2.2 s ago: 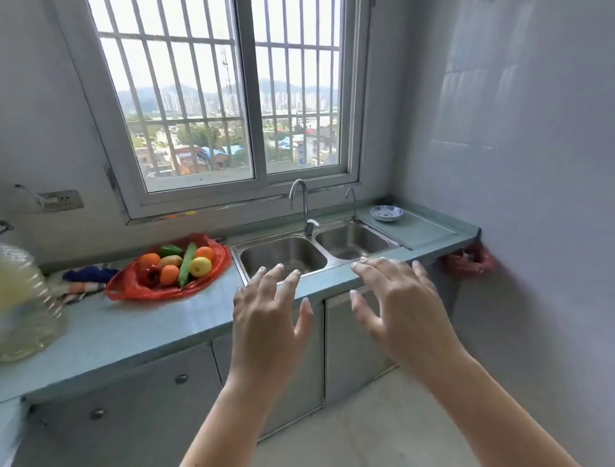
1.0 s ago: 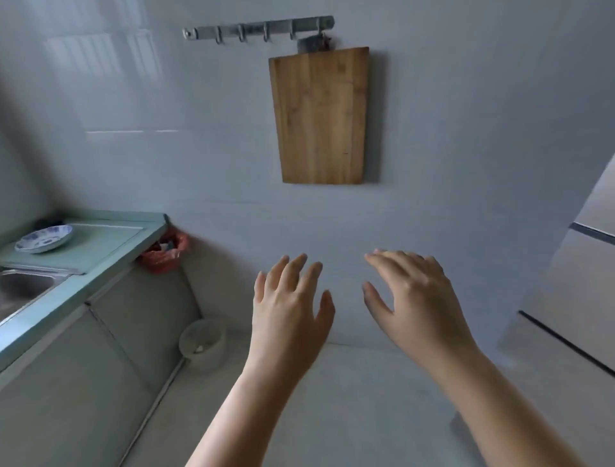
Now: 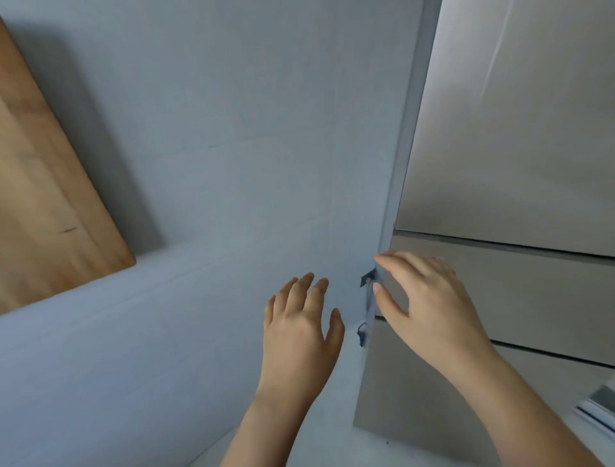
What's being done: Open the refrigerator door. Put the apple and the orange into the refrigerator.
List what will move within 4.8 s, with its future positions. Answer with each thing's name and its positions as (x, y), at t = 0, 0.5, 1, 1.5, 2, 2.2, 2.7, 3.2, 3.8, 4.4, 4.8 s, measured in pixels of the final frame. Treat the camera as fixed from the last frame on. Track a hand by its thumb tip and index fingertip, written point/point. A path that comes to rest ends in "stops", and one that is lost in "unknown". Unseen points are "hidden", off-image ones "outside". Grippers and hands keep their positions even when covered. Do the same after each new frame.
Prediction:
upper refrigerator door: (519, 125) (519, 125) (519, 125) (546, 96) (540, 99) (523, 112) (522, 156) outside outside outside outside
left hand: (333, 309)/(323, 284) (360, 237)/(357, 220) (410, 177)/(410, 155) (410, 175)/(413, 153) (411, 186)/(414, 162) (414, 196)/(420, 170) (436, 254)/(451, 218) (514, 342)/(569, 316) (486, 283)/(518, 265) outside outside
right hand: (380, 280)/(379, 261) (396, 218)/(399, 209) (427, 179)/(432, 167) (425, 180)/(433, 168) (423, 195)/(438, 183) (428, 212)/(448, 201) (451, 271)/(484, 260) (515, 373)/(578, 373) (520, 292)/(573, 283) outside outside

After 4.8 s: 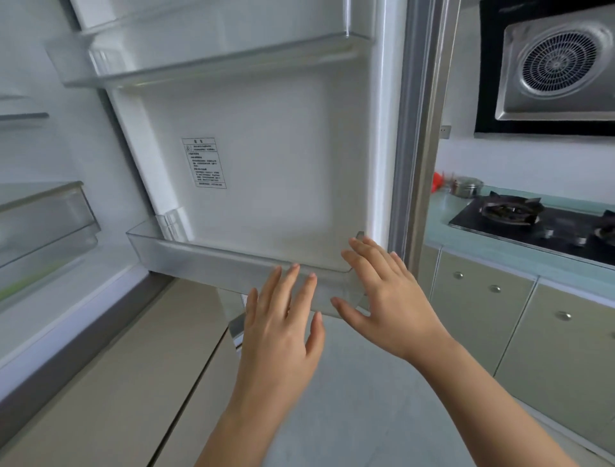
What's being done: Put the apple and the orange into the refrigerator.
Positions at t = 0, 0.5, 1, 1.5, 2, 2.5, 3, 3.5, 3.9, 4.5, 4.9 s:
upper refrigerator door: (274, 144) (270, 142) (263, 139) (265, 145) (335, 154) hidden hidden hidden hidden hidden hidden
left hand: (315, 309)/(309, 275) (333, 266)/(329, 242) (332, 219)/(331, 199) (340, 212)/(341, 195) (433, 232)/(439, 217) outside outside outside unknown
right hand: (333, 296)/(344, 255) (346, 255)/(354, 224) (348, 221)/(355, 199) (349, 209)/(356, 192) (459, 235)/(475, 226) outside outside unknown

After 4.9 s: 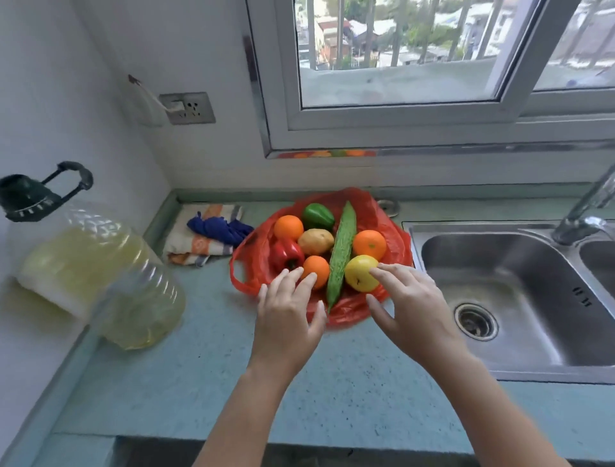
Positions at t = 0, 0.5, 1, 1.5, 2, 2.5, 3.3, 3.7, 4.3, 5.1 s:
small orange: (314, 272) (314, 272) (314, 272) (314, 266) (335, 243) (462, 313) hidden hidden hidden hidden
yellow apple: (362, 272) (362, 272) (362, 272) (362, 268) (392, 246) (598, 356) hidden hidden hidden hidden
left hand: (321, 302)/(314, 280) (316, 274)/(312, 253) (325, 286)/(314, 259) (325, 274)/(311, 251) (347, 259)/(332, 226) (471, 339)/(462, 291) unknown
right hand: (368, 295)/(372, 273) (359, 282)/(363, 261) (359, 289)/(354, 252) (356, 285)/(357, 247) (373, 261)/(401, 223) (550, 358)/outside unknown

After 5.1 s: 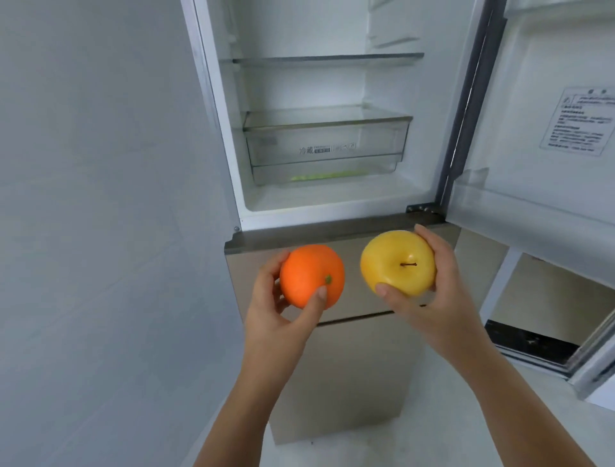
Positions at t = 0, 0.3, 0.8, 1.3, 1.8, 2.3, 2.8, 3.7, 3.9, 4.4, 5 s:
small orange: (312, 276) (309, 177) (298, 115) (297, 101) (293, 108) (294, 108) (294, 105) (293, 106) (293, 106) (293, 106) hidden
yellow apple: (398, 264) (364, 170) (342, 109) (327, 95) (324, 97) (323, 94) (323, 99) (323, 100) (323, 100) (323, 100) hidden
left hand: (329, 294)/(294, 251) (323, 186)/(297, 159) (304, 120)/(289, 98) (304, 97)/(292, 85) (290, 95)/(287, 92) (300, 108)/(288, 91) (304, 105)/(289, 89) (301, 134)/(298, 124) (296, 155)/(294, 146) (274, 205)/(265, 195) (170, 327)/(139, 321)
right hand: (380, 291)/(411, 222) (349, 190)/(381, 145) (332, 123)/(352, 87) (320, 108)/(326, 78) (321, 99)/(321, 81) (322, 95)/(321, 87) (320, 105)/(323, 84) (324, 131)/(326, 125) (316, 151)/(317, 145) (298, 192)/(293, 186) (198, 277)/(183, 266)

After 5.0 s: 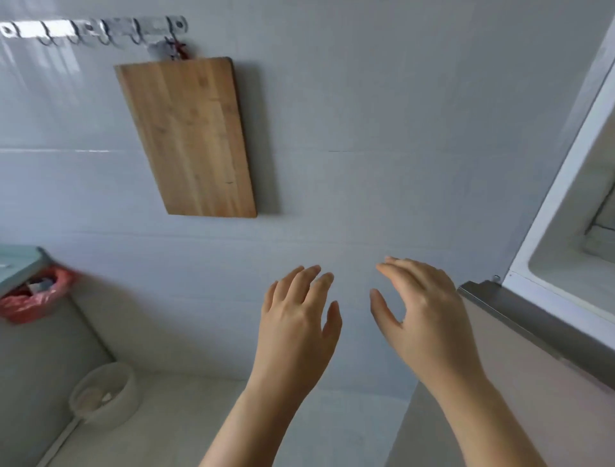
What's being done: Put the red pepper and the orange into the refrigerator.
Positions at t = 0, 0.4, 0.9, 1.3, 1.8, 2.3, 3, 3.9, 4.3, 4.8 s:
left hand: (331, 300)/(326, 280) (62, 403)/(73, 365) unknown
right hand: (378, 286)/(382, 269) (118, 365)/(146, 328) unknown

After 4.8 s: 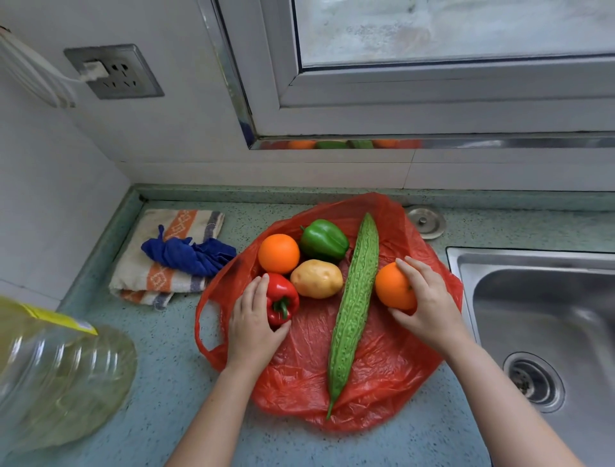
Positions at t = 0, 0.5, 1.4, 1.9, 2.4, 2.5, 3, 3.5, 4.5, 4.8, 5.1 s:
red bell pepper: (278, 299) (282, 310) outside hidden hidden hidden hidden hidden hidden hidden hidden
large orange: (398, 285) (406, 304) outside hidden hidden hidden hidden hidden hidden hidden hidden
left hand: (290, 321)/(265, 273) (309, 336)/(260, 282) outside unknown
right hand: (392, 311)/(396, 259) (387, 330)/(416, 271) outside unknown

